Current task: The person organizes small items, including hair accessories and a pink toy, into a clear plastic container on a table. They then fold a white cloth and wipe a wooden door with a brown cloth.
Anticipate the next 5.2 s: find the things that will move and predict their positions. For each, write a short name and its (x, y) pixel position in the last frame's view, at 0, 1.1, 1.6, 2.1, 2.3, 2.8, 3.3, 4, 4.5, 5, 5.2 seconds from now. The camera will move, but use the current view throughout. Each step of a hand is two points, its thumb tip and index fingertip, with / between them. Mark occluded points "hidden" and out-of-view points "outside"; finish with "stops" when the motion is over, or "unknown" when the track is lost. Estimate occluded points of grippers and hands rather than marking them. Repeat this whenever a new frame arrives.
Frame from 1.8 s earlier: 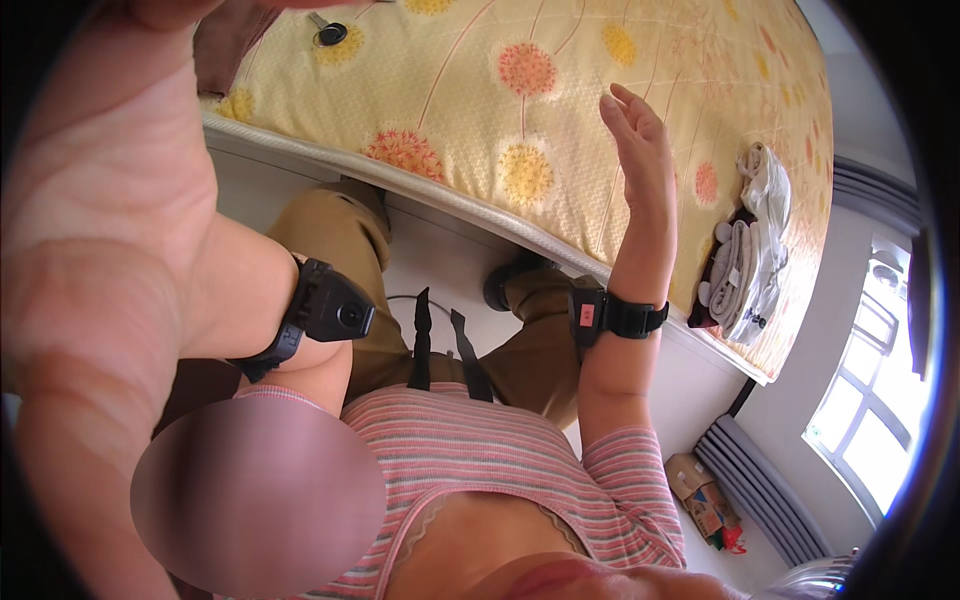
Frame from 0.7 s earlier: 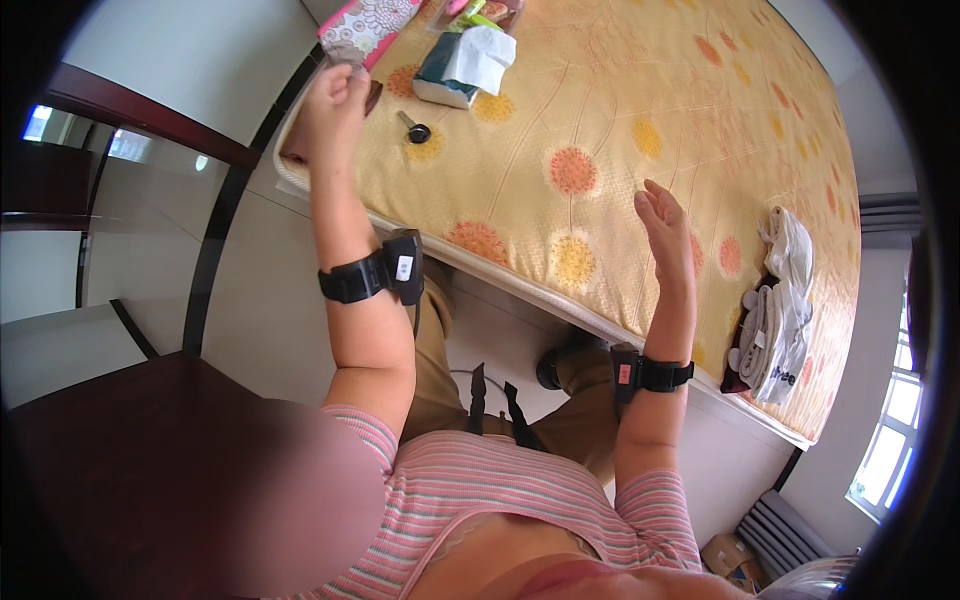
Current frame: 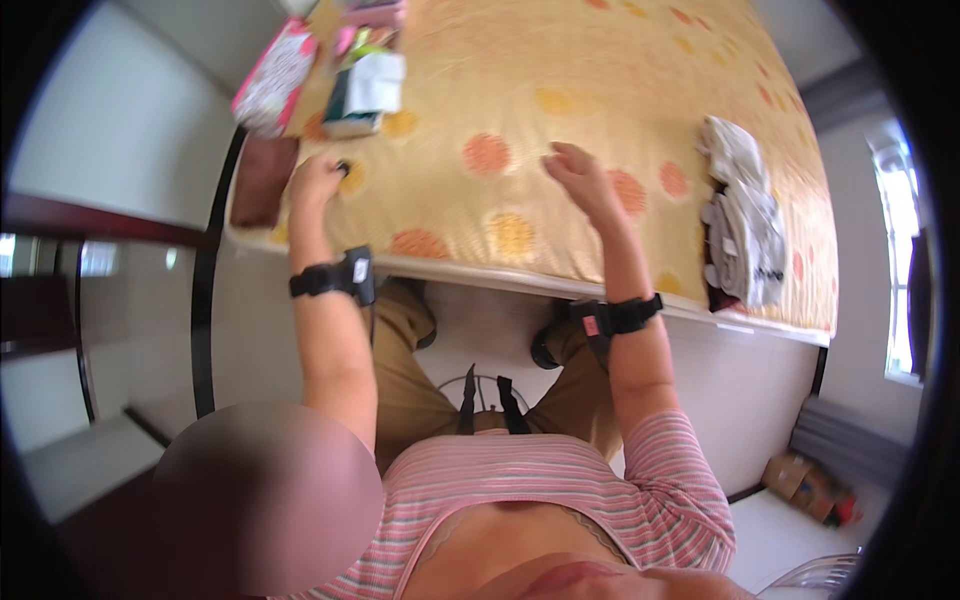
small black watch with pale strap: (342, 168) (496, 207) (493, 196) (495, 197) (492, 200) (491, 199) (495, 215) (510, 209) (534, 205) (549, 202) (554, 204)
left hand: (341, 169)/(337, 170) (335, 151)/(319, 135) (312, 189)/(302, 174) (322, 172)/(303, 161) (359, 148)/(351, 135) (392, 145)/(377, 117) (387, 158)/(373, 128) (375, 161)/(363, 139) (387, 196)/(382, 184) (390, 237)/(388, 218) (400, 238)/(395, 220)
right hand: (548, 161)/(559, 148) (493, 227)/(482, 189) (496, 234)/(483, 210) (497, 234)/(484, 208) (495, 233)/(484, 209) (497, 236)/(488, 214) (500, 237)/(497, 226) (517, 241)/(515, 230) (518, 228)/(523, 199) (529, 220)/(541, 198) (534, 221)/(545, 200)

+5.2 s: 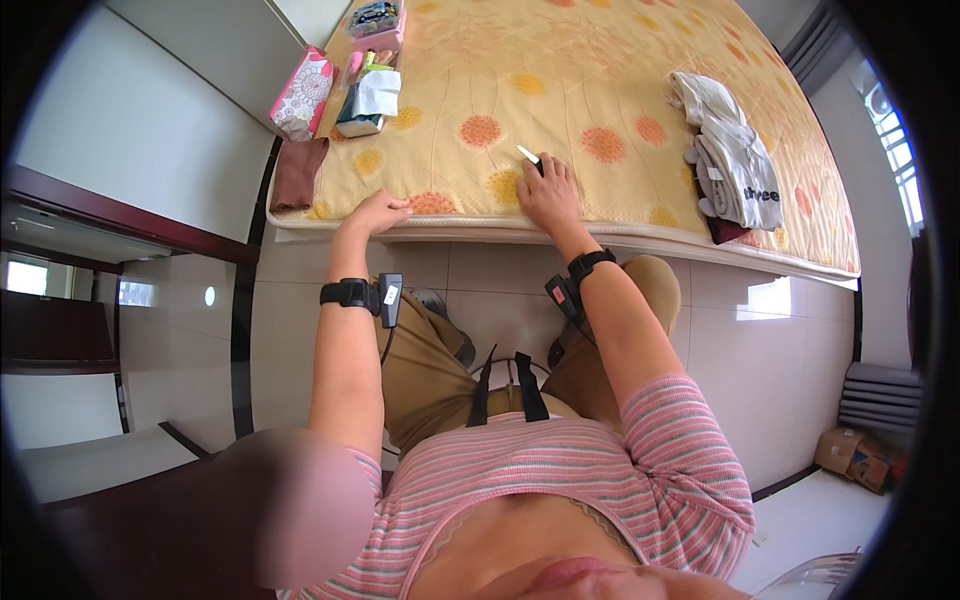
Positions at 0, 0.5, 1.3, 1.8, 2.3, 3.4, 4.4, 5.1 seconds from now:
small black watch with pale strap: (537, 165) (532, 166) (532, 166) (536, 165) (532, 148) (526, 132) (315, 170) (315, 170)
brown cloth: (298, 174) (298, 174) (298, 174) (298, 174) (298, 174) (298, 174) (275, 209) (246, 67)
left hand: (410, 214)/(405, 203) (409, 213)/(405, 207) (401, 211)/(395, 204) (411, 212)/(404, 211) (398, 164)/(396, 170) (360, 161)/(354, 153) (284, 239)/(290, 230) (249, 88)/(261, 116)
right hand: (522, 181)/(529, 163) (520, 180)/(522, 164) (518, 181)/(518, 164) (523, 181)/(525, 159) (534, 157)/(530, 144) (534, 171)/(542, 147) (343, 187)/(357, 180) (284, 85)/(292, 88)

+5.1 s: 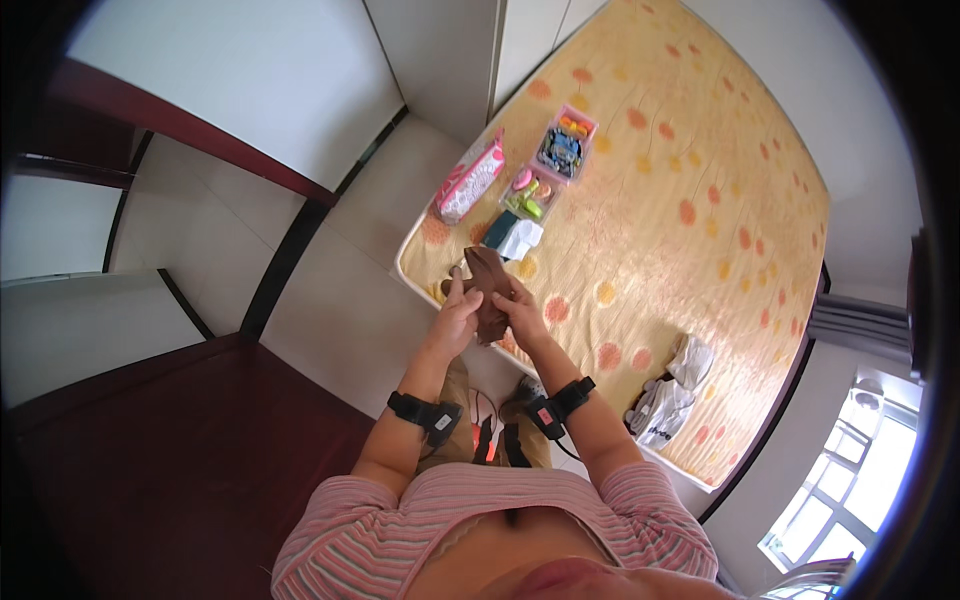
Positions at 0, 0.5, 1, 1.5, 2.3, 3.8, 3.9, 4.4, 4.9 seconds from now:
brown cloth: (486, 288) (574, 194) (602, 60) outside hidden hidden hidden hidden hidden
left hand: (477, 292)/(461, 269) (368, 184)/(381, 178) (283, 102)/(296, 101) (213, 45)/(228, 50) outside unknown
right hand: (495, 295)/(493, 273) (599, 201)/(597, 184) (620, 91)/(623, 81) outside unknown

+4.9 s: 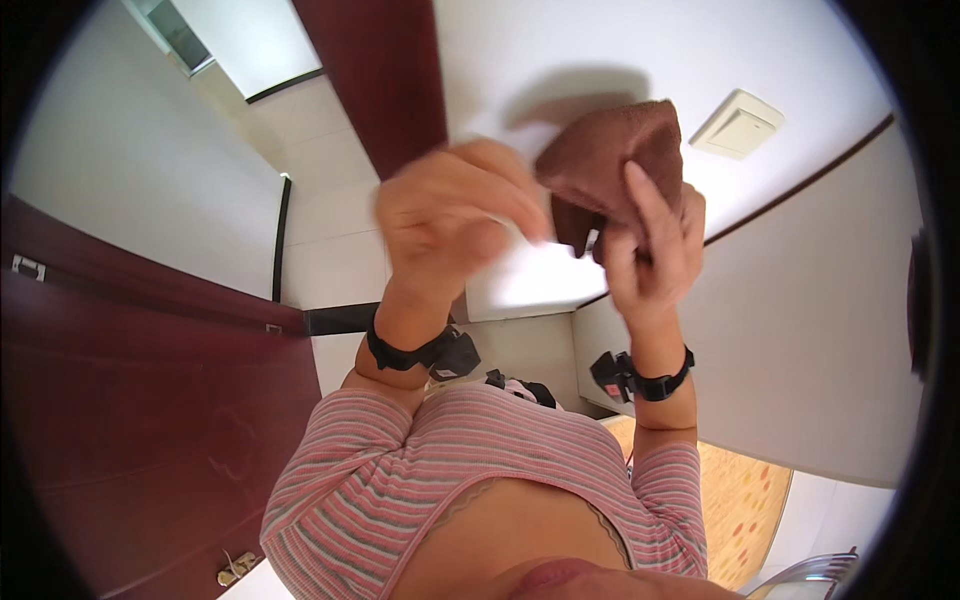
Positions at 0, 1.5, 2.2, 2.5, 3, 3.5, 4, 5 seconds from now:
brown cloth: (612, 168) (460, 262) (232, 273) (125, 309) hidden hidden hidden (89, 539)
left hand: (496, 272)/(520, 220) (451, 263)/(435, 242) (215, 285)/(217, 257) (104, 368)/(115, 308) (122, 574)/(126, 585) unknown
right hand: (617, 210)/(618, 164) (435, 245)/(411, 236) (258, 290)/(207, 264) (121, 303)/(88, 267) unknown

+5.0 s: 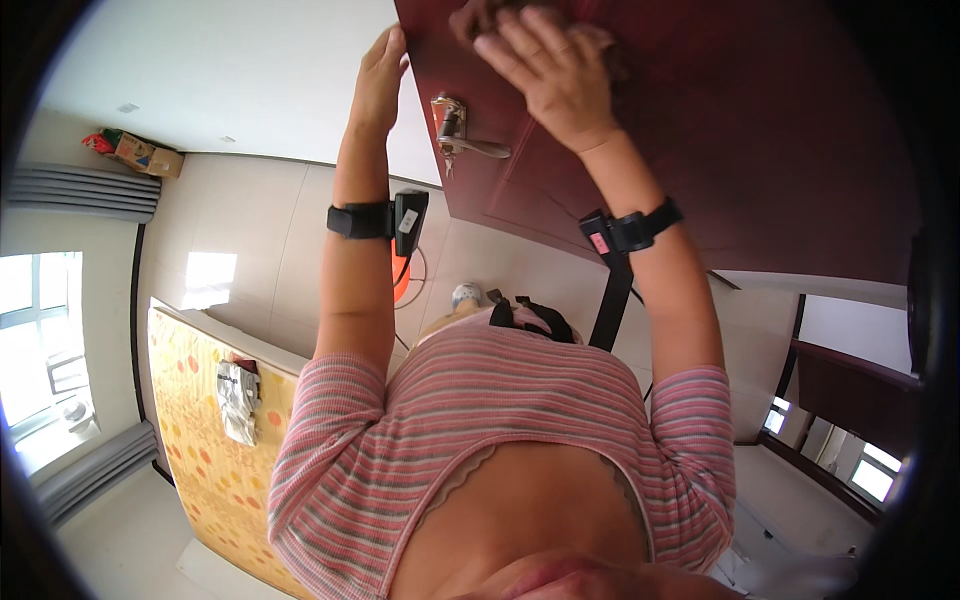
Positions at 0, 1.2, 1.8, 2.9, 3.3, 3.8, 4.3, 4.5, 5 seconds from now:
brown cloth: (540, 33) (468, 134) (519, 160) (453, 162) (429, 175) (459, 190) (506, 169) (505, 162) (488, 201)
left hand: (394, 32)/(412, 23) (425, 135)/(433, 118) (423, 132)/(430, 117) (435, 152)/(434, 138) (407, 165)/(420, 156) (445, 175)/(437, 169) (486, 148)/(492, 149) (494, 149)/(493, 150) (473, 190)/(467, 180)
right hand: (518, 66)/(484, 43) (474, 158)/(463, 128) (513, 147)/(509, 123) (525, 103)/(520, 96) (523, 104)/(519, 98) (516, 102)/(510, 96) stops

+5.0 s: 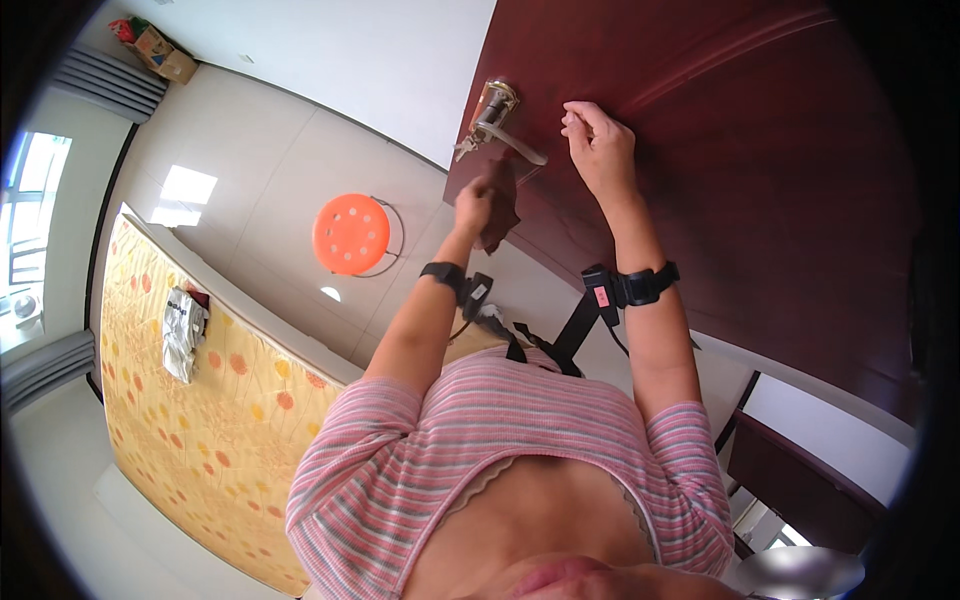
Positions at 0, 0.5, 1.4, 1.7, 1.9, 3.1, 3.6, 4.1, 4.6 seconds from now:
brown cloth: (498, 201) (482, 53) (379, 152) (341, 238) (328, 239) (320, 341) (363, 400) (343, 494) (326, 519)
left hand: (487, 185)/(484, 173) (480, 55)/(481, 38) (361, 151)/(353, 135) (316, 232)/(319, 222) (289, 241)/(300, 228) (315, 353)/(286, 322) (350, 407)/(333, 388) (317, 511)/(324, 481) (321, 521)/(333, 513)
right hand: (573, 115)/(569, 108) (580, 116)/(575, 108) (583, 107)/(577, 101) (569, 96)/(563, 90) (542, 80)/(539, 74) (285, 351)/(285, 327) (339, 427)/(330, 402) (315, 519)/(309, 499) (306, 533)/(305, 519)

